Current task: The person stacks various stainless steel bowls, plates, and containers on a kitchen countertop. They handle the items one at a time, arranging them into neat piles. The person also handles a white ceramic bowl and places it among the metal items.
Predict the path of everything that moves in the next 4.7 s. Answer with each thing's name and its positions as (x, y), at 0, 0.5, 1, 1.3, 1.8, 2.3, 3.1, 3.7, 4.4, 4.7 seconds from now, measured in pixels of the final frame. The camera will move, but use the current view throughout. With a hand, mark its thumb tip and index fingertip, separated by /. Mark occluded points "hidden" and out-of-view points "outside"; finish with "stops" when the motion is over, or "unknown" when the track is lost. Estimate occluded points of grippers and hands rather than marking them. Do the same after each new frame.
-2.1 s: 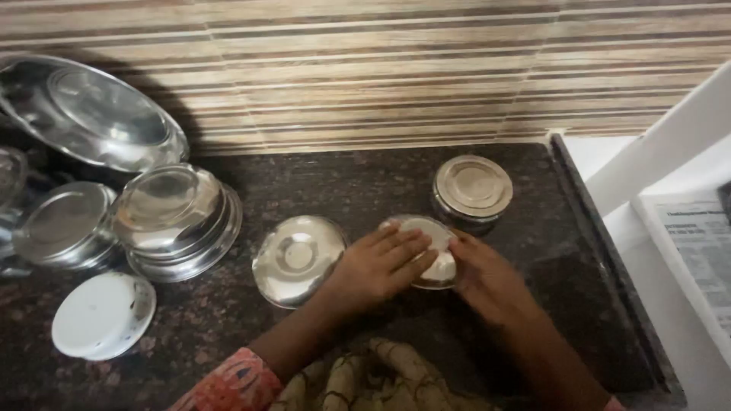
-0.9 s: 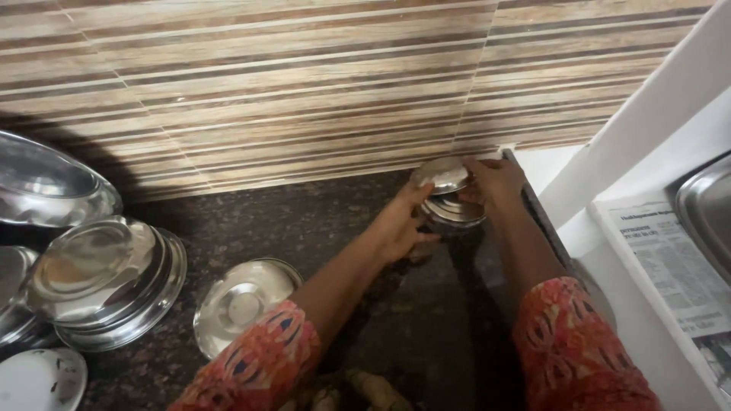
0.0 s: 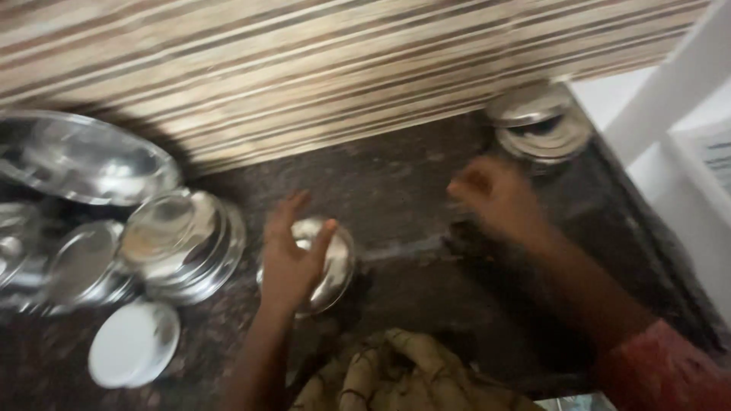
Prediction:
shiny steel bowl with ring base: (311, 265) (327, 262) (461, 228) (478, 237) (472, 223) (449, 184) (446, 177) (449, 177) (442, 178) (442, 178)
dull steel rimmed bowl: hidden hidden (347, 251) (351, 247) (349, 193) (365, 196) (434, 141) (456, 138) (443, 142) (443, 142)
small shiny steel bowl: hidden hidden hidden hidden (346, 260) (346, 260) (346, 260) (346, 260) (346, 260) (355, 231)
left hand: (338, 225)/(312, 192) (310, 250)/(293, 235) (357, 258)/(309, 214) (381, 284)/(335, 213) (369, 219)/(303, 159) (380, 214)/(317, 159) (450, 164)/(421, 102) (474, 154)/(440, 100) (394, 211)/(354, 155) (371, 256)/(332, 198)
right hand: (454, 187)/(466, 181) (344, 301)/(358, 221) (483, 219)/(479, 215) (497, 227)/(497, 219) (484, 209)/(493, 196) (459, 168)/(488, 171) (449, 209)/(485, 160) (456, 205)/(483, 164) (445, 225)/(462, 189) (377, 281)/(377, 202)

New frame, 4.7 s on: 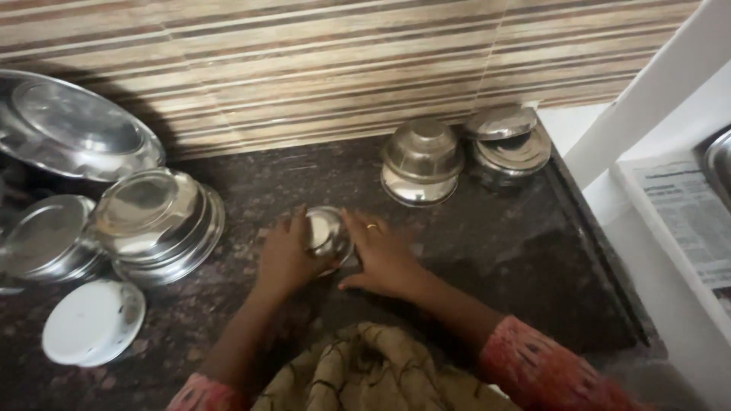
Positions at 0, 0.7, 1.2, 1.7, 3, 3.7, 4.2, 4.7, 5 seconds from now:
small shiny steel bowl: (322, 236) (366, 241) (444, 121) (441, 122) (450, 116) stops
faceted steel bowl: (148, 212) (148, 212) (148, 212) (148, 212) (163, 229) (292, 231) (416, 260) (493, 251) (528, 242)
left hand: (337, 262)/(302, 204) (370, 275)/(341, 215) (343, 264)/(310, 215) (340, 264)/(310, 216) (195, 239)/(120, 210) (284, 264)/(231, 222) (368, 269)/(372, 265) (432, 249)/(437, 239) (474, 238)/(478, 243)
right hand: (341, 287)/(346, 210) (367, 287)/(371, 223) (434, 148)/(457, 93) (436, 134)/(460, 90) (310, 257)/(324, 227) (329, 249)/(337, 227) (453, 260)/(447, 261) (531, 247)/(528, 261) (559, 237)/(567, 261)

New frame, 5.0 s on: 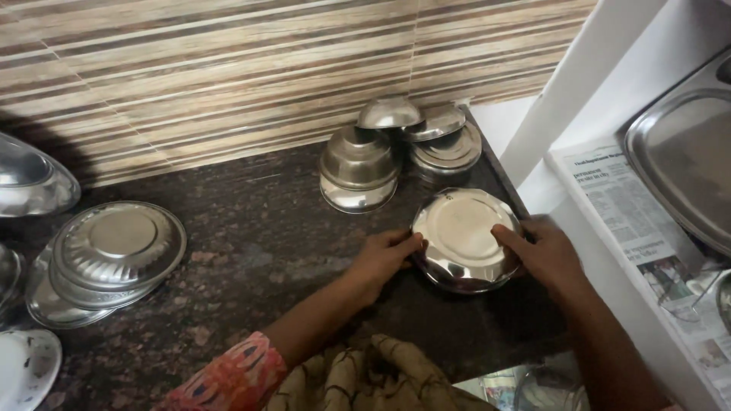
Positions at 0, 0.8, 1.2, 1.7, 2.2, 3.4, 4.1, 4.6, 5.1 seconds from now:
faceted steel bowl: (467, 239) (459, 239) (414, 237) (400, 234) (473, 235) (475, 235) (475, 235) (462, 239) (443, 246)
fluted steel bowl: (121, 244) (121, 244) (121, 244) (121, 244) (121, 244) (116, 246) (400, 237) (400, 240) (377, 245)
left hand: (419, 237)/(424, 242) (403, 231)/(407, 223) (377, 242)/(373, 225) (356, 249)/(356, 227) (431, 241)/(430, 224) (120, 249)/(62, 243) (373, 230)/(377, 220) (366, 216)/(374, 212) (359, 230)/(359, 224)
right hand: (497, 231)/(507, 253) (485, 242)/(506, 250) (439, 253)/(455, 242) (430, 247)/(447, 235) (500, 244)/(522, 239) (345, 271)/(363, 239) (448, 223)/(447, 214) (450, 221)/(479, 200) (430, 251)/(459, 212)

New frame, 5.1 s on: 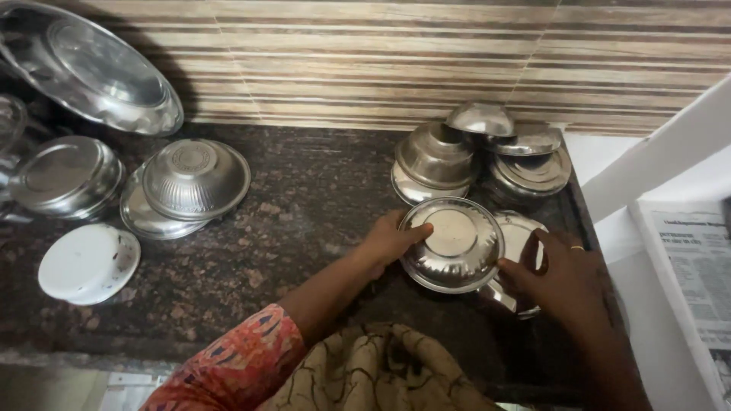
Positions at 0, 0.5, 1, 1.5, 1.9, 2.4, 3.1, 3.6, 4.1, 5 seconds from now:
faceted steel bowl: (514, 263) (499, 275) stops
fluted steel bowl: (451, 244) (433, 233) (462, 248) (456, 248) stops
finely ribbed steel bowl: (196, 178) (196, 178) (196, 178) (194, 186) (208, 181) (201, 206) (213, 223) (279, 221) (290, 255) (365, 153)
plain wide-rimmed steel bowl: hidden hidden hidden hidden hidden hidden (178, 246) (228, 235) (232, 230) (250, 233)
left hand: (431, 225)/(429, 219) (412, 216)/(394, 217) (414, 226)/(407, 200) (184, 199)/(141, 187) (165, 186)/(159, 189) (163, 213)/(180, 206) (143, 245)/(161, 225) (175, 242)/(200, 227) (175, 241)/(202, 223) (187, 247)/(211, 232)
right hand: (500, 264)/(540, 233) (451, 232)/(463, 195) (320, 216)/(321, 176) (209, 182)/(235, 165) (204, 163)/(235, 159) (201, 227)/(214, 142) (215, 245)/(223, 172) (281, 172)/(280, 184) (304, 193)/(304, 211) (408, 158)/(411, 156)

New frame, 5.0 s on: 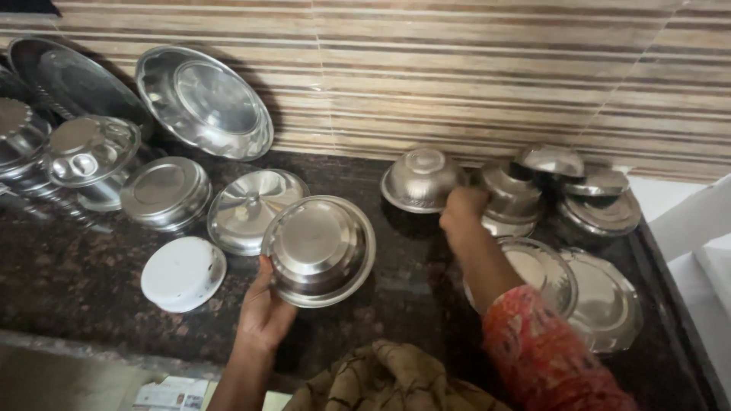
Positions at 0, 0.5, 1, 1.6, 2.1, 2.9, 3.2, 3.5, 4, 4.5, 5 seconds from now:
faceted steel bowl: (594, 300) (594, 300) (594, 300) (594, 300) (594, 300) (594, 300) (594, 300) (594, 300) (594, 300) (622, 294) (633, 298)
fluted steel bowl: (525, 280) (525, 280) (525, 280) (525, 280) (525, 280) (525, 280) (544, 287) (651, 284) (627, 356) (636, 362) (509, 327)
plain wide-rimmed steel bowl: (318, 250) (328, 244) (336, 246) (407, 256) (420, 265) (430, 274) (430, 274) (435, 273) (445, 275) (445, 275) (438, 270)
left hand: (262, 259)/(282, 246) (272, 253)/(288, 242) (279, 252)/(301, 238) (360, 245)/(370, 241) (385, 271)/(383, 248) (400, 286)/(384, 253) (402, 287)/(385, 253) (403, 283)/(389, 250) (449, 301)/(433, 255) (545, 331)/(549, 293) (454, 292)/(467, 265)
right hand: (465, 188)/(466, 186) (443, 212)/(451, 198) (432, 211)/(438, 202) (452, 245)/(444, 242) (439, 266)/(453, 258) (551, 248)/(580, 238) (591, 267)/(585, 272) (708, 307)/(694, 300) (688, 355)/(664, 352) (710, 371)/(675, 354) (559, 331)/(542, 318)

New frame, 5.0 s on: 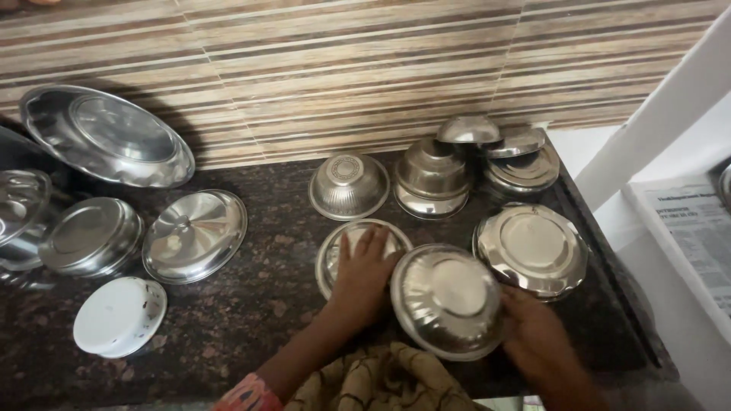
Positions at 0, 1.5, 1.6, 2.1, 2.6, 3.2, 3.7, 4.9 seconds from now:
fluted steel bowl: (448, 300) (447, 268) (446, 267) (424, 273) stops
plain wide-rimmed steel bowl: (363, 263) (348, 272) (349, 269) (323, 281) stops
steel lid with knob: (194, 236) (194, 236) (194, 236) (194, 236) (200, 239) (316, 186) (338, 92) (342, 129)
left hand: (393, 278)/(401, 250) (351, 309)/(337, 245) (352, 303)/(335, 241) (251, 252)/(198, 216) (198, 225)/(196, 217) (290, 175)/(303, 167) (343, 192)/(323, 157) (359, 170)/(336, 134)
right hand: (503, 292)/(487, 282) (496, 283)/(502, 266) (498, 281)/(506, 271) (482, 291)/(490, 280) (483, 283)/(490, 276) (383, 165)/(393, 125) (404, 68)/(408, 61) (388, 126)/(387, 90)

